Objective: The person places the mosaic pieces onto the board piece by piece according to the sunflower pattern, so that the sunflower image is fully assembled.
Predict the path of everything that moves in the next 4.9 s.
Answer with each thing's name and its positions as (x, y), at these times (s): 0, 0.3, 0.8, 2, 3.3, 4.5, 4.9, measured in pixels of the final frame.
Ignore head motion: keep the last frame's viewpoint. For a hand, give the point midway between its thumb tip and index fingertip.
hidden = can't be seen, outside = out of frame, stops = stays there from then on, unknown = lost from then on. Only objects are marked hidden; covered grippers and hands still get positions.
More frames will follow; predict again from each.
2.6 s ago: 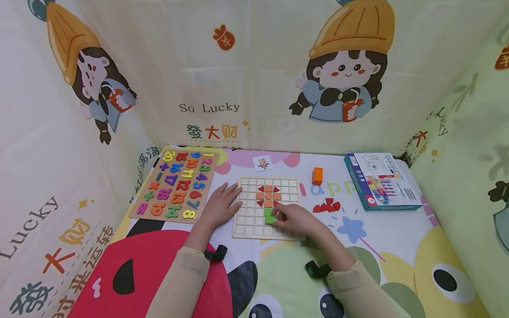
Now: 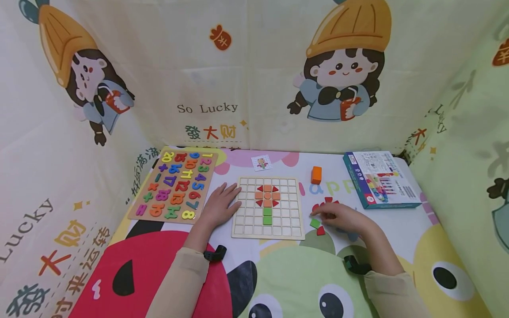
green square tile: (315, 223) (315, 223) (315, 224) (304, 214) (268, 227) stops
right hand: (318, 222) (318, 224) (318, 225) (307, 218) (271, 231) stops

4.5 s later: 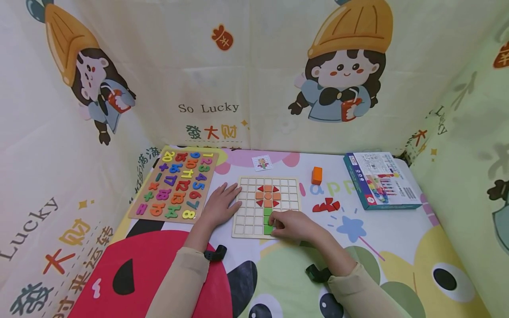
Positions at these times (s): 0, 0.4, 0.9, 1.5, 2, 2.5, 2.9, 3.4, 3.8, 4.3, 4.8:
red quarter-circle tile: (321, 233) (321, 233) (321, 233) (321, 233) (320, 232) (321, 224) (323, 218) (326, 221) (324, 220) stops
right hand: (271, 234) (270, 234) (277, 227) (312, 212) (321, 234) (319, 232) (324, 220) (328, 225) (327, 224) stops

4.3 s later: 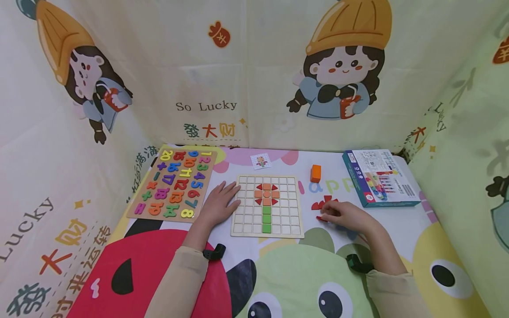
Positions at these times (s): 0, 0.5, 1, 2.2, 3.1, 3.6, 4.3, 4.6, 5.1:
red quarter-circle tile: (321, 218) (321, 216) (322, 217) (286, 213) (276, 219) stops
right hand: (324, 218) (324, 220) (323, 221) (285, 218) (274, 223) (274, 222) (285, 212) (303, 206) (316, 207)

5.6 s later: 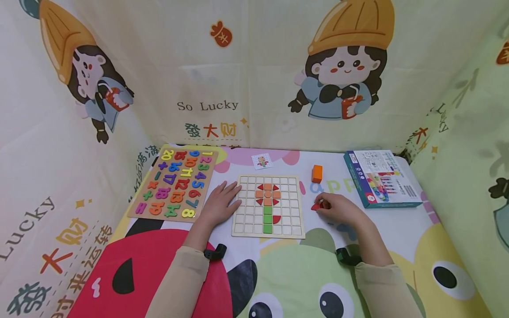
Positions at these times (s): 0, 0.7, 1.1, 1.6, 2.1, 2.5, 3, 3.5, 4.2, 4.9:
red quarter-circle tile: (316, 207) (322, 203) (325, 205) (324, 205) (334, 202) (333, 202) (311, 200) (285, 204) (277, 209) (277, 209)
right hand: (317, 210) (320, 208) (327, 208) (325, 208) (332, 206) (332, 206) (308, 203) (284, 208) (275, 213) (274, 214)

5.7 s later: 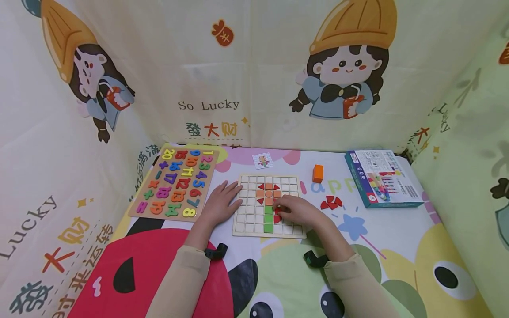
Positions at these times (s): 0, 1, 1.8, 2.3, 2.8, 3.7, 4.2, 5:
right hand: (275, 214) (279, 216) (277, 214) (281, 214) (277, 213) (310, 198) (339, 200) (338, 202)

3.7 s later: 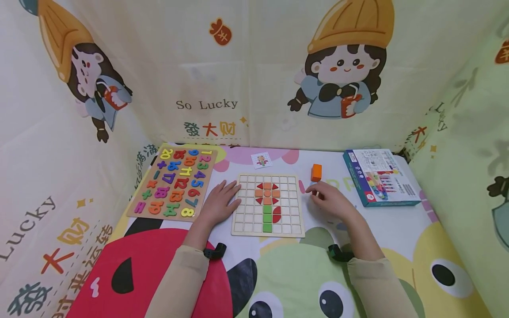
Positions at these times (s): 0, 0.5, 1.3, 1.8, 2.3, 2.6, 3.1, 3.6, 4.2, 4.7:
red quarter-circle tile: (337, 201) (337, 201) (337, 199) (325, 198) (298, 204) (288, 207) (285, 209) stops
right hand: (309, 197) (338, 199) (337, 202) (323, 200) (296, 208) (286, 212) (283, 213) (284, 211) (314, 201) (330, 202)

